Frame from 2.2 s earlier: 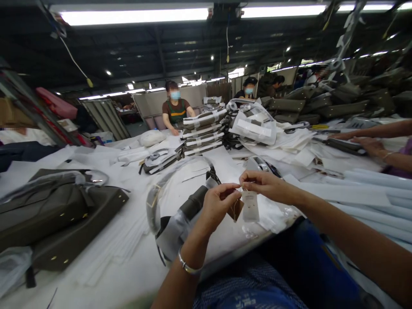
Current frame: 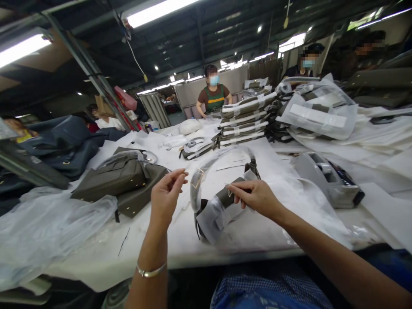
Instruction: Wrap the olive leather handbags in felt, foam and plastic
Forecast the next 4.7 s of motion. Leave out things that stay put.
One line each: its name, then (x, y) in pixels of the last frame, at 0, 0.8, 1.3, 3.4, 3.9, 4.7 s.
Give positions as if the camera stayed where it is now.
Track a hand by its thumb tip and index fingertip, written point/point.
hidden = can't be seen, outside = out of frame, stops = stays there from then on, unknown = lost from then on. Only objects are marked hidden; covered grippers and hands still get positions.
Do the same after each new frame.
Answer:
small brown and white paper band: (233, 191) (212, 207) (189, 202) hidden hidden hidden
left hand: (187, 177)/(186, 171) (174, 199)/(176, 188) (177, 207)/(178, 188) unknown
right hand: (228, 188)/(229, 199) (217, 214)/(211, 206) (189, 205)/(185, 202) (282, 188)/(273, 181) (348, 177)/(345, 152) (350, 143)/(352, 139)

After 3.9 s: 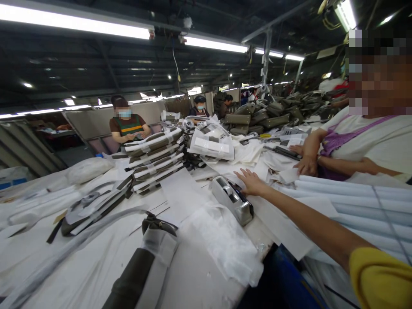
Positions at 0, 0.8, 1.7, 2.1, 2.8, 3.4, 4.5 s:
olive handbag wrapped in white padding: (140, 270) (140, 270) (140, 270) (140, 270) (140, 270) (140, 270) outside
coiled strap in clear plastic: hidden hidden hidden hidden hidden (186, 191) outside
right hand: (244, 192)/(236, 172) (236, 164)/(237, 160) (208, 178)/(211, 177) (209, 175)/(210, 173) (185, 172)/(187, 169) (190, 188)/(187, 190) outside

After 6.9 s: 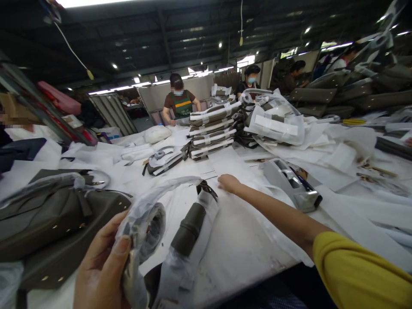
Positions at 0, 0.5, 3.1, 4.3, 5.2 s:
olive handbag wrapped in white padding: (187, 240) (185, 244) (183, 258) (178, 274) (179, 274)
small brown and white paper band: hidden hidden hidden (177, 265) (166, 254)
coiled strap in clear plastic: (153, 228) (153, 226) (177, 226) hidden hidden
left hand: (129, 227)/(122, 215) (134, 225)/(129, 211) (165, 241)/(165, 215) (151, 249)/(159, 230) (152, 258)/(157, 224)
right hand: (219, 185)/(220, 181) (222, 183)/(223, 178) (167, 249)/(170, 239) (180, 241)/(171, 235) (180, 246)/(171, 246)

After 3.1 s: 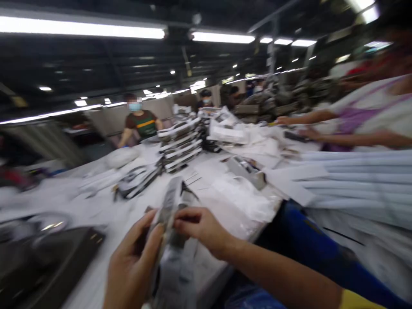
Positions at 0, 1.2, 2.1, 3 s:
olive handbag wrapped in white padding: (177, 256) (176, 276) (170, 287) (177, 261)
small brown and white paper band: hidden (175, 234) (166, 228) (160, 231)
left hand: (162, 226)/(155, 213) (153, 230)/(154, 219) (156, 231)/(152, 214) (161, 241)/(160, 222)
right hand: (165, 229)/(164, 227) (174, 216)/(166, 217) (175, 216)/(168, 223) (165, 229)/(167, 231)

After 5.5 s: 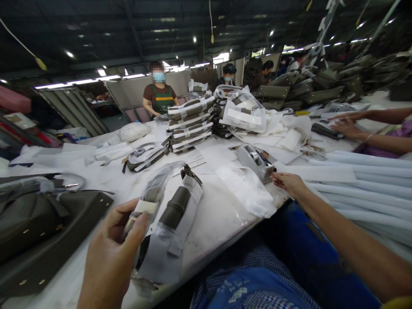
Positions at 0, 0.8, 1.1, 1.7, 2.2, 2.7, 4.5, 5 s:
olive handbag wrapped in white padding: (171, 223) (164, 237) (172, 210) (171, 242) (172, 246) (164, 233) (136, 150) (136, 150)
olive leather handbag with gold clasp: (29, 219) (29, 219) (29, 219) (29, 219) (29, 219) (29, 219) (29, 219) outside
small brown and white paper band: (145, 208) (154, 207) (159, 209) (160, 216) (162, 213) (153, 203) hidden hidden
left hand: (146, 211)/(137, 201) (157, 221)/(152, 207) (158, 222)/(154, 208) (161, 226)/(156, 211) (159, 224)/(153, 211) (143, 241)/(129, 216) (116, 170)/(112, 160) (18, 233)/outside
right hand: (270, 174)/(272, 177) (157, 217)/(163, 226) (166, 213)/(169, 226) (161, 219)/(158, 214) (153, 215)/(154, 208) (152, 196)/(154, 201) unknown

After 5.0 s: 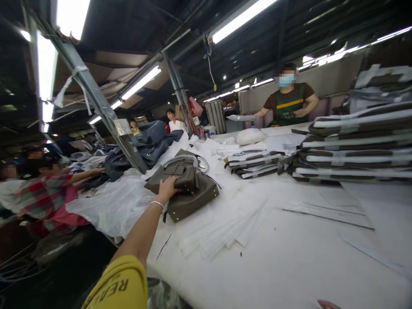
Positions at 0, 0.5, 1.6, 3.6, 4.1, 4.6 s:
olive leather handbag with gold clasp: (173, 176) hidden outside outside outside outside
white felt sheet: (383, 210) (383, 210) (383, 210) (411, 204) (295, 299) (299, 299)

